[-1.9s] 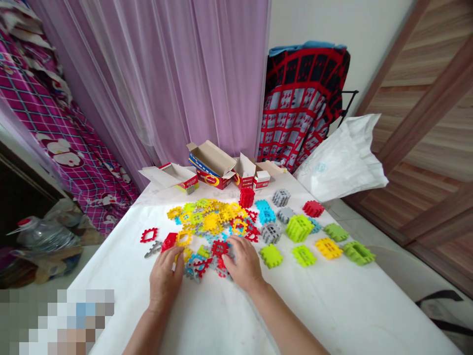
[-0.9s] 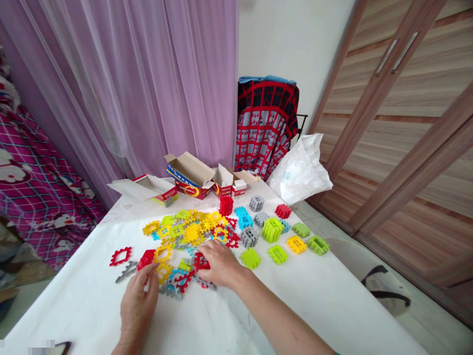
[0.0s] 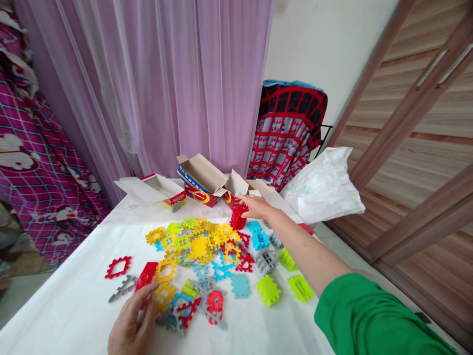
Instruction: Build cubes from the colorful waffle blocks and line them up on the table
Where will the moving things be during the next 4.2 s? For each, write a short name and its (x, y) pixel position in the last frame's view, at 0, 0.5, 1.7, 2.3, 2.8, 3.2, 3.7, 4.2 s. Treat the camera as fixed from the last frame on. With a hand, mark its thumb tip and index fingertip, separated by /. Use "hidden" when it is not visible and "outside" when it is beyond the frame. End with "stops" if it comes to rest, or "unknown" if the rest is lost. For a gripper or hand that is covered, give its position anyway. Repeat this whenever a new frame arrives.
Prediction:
red roof-shaped plastic piece: (147, 275) (147, 275) (147, 275) (147, 275) (140, 280) (134, 281) stops
solid yellow waffle tile: (200, 247) (200, 247) (200, 247) (200, 247) (200, 247) (200, 247) (199, 246) (205, 265)
left hand: (155, 300)/(156, 288) (155, 300)/(157, 288) (152, 298)/(155, 287) (134, 294)/(134, 281) (134, 292)/(131, 278) (130, 288)/(126, 274) (131, 286)/(127, 272) (138, 288)/(138, 272)
right hand: (243, 215)/(234, 198) (241, 216)/(231, 200) (238, 209)/(230, 206) (197, 267)/(190, 266) (211, 269)/(204, 266) (200, 262)/(196, 249) (200, 255)/(196, 251) (208, 262)/(209, 257)

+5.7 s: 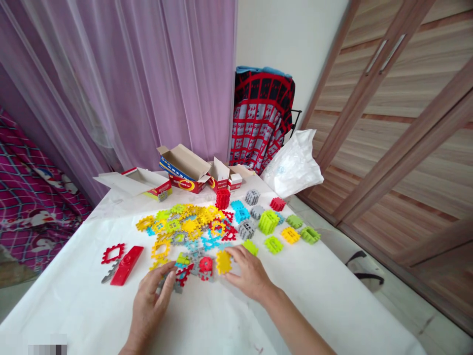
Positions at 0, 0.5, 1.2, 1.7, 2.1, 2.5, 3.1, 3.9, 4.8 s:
solid yellow waffle tile: (223, 262) (265, 255) (258, 241) (255, 248) (232, 218) (222, 224) stops
left hand: (174, 274)/(175, 266) (216, 273)/(219, 255) (223, 242)/(220, 234) (229, 229)/(227, 219) (215, 240)/(214, 229) (205, 250)/(203, 236) (151, 260)/(153, 256) (150, 257)/(155, 255) (152, 258)/(157, 256)
right hand: (227, 274)/(223, 252) (268, 262)/(268, 247) (258, 251)/(260, 233) (255, 257)/(257, 237) (233, 227)/(235, 215) (227, 220)/(225, 208) (209, 214)/(208, 211) (195, 222)/(196, 215) (207, 217)/(204, 206)

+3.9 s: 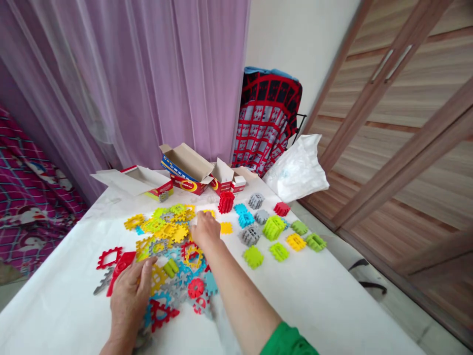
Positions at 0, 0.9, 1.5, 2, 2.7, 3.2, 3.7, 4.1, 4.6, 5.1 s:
yellow waffle tile with cutout: (210, 214) (205, 216) (207, 218) (198, 222) (204, 245) (208, 239) (221, 236) (222, 238) (302, 235) (299, 238)
right hand: (199, 226)/(199, 218) (210, 220)/(207, 209) (207, 228)/(210, 215) (193, 231)/(203, 216) (207, 253)/(206, 242) (210, 249)/(212, 232) (224, 250)/(225, 231) (231, 249)/(226, 229) (313, 241)/(302, 225) (311, 240)/(294, 232)

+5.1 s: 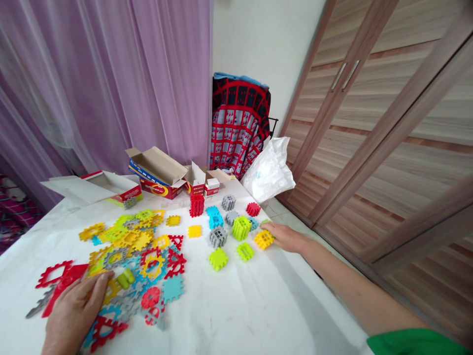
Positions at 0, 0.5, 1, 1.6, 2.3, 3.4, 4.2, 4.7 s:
solid yellow waffle tile: (142, 239) (142, 239) (142, 239) (142, 239) (142, 239) (142, 239) (173, 230) (193, 233)
right hand: (274, 239)/(259, 232) (274, 238)/(257, 231) (264, 247)/(256, 233) (263, 246)/(257, 237) (268, 234)/(263, 225) (154, 253)/(153, 250) (167, 240)/(180, 232) (187, 238)/(201, 233)

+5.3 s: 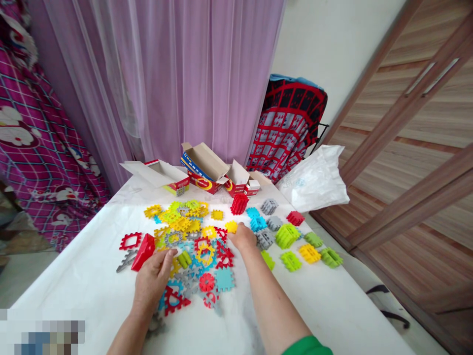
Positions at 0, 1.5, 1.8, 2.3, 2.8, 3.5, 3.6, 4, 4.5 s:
yellow waffle tile with arched cutout: (205, 253) (206, 254) (208, 242) (221, 259) (233, 252) (252, 258) (252, 257) (262, 255) (314, 249)
left hand: (172, 252)/(177, 252) (172, 252)/(176, 253) (177, 254)/(180, 250) (211, 251)/(209, 259) (228, 255)/(219, 260) (246, 261)/(239, 270) (247, 258)/(239, 268) (249, 256)/(241, 260) (226, 285)/(226, 273)
right hand: (231, 233)/(238, 229) (211, 254)/(212, 248) (217, 247)/(216, 246) (233, 263)/(225, 263) (241, 256)/(236, 258) (256, 261)/(253, 248) (255, 267)/(256, 251) (267, 267)/(269, 252) (316, 256)/(318, 249)

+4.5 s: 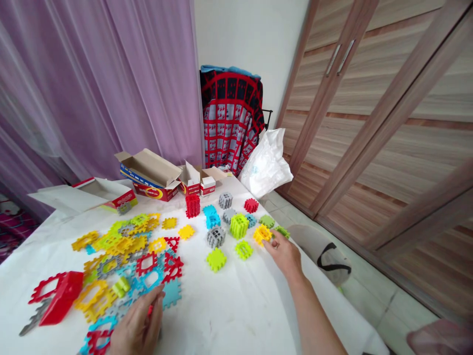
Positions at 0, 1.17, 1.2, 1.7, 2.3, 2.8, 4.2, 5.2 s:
right hand: (266, 241)/(270, 232) (266, 243)/(269, 233) (266, 243)/(269, 233) (271, 240)/(268, 239) (247, 257)/(242, 253) (262, 251)/(257, 246) (250, 261)/(252, 247) (246, 259)/(251, 248)

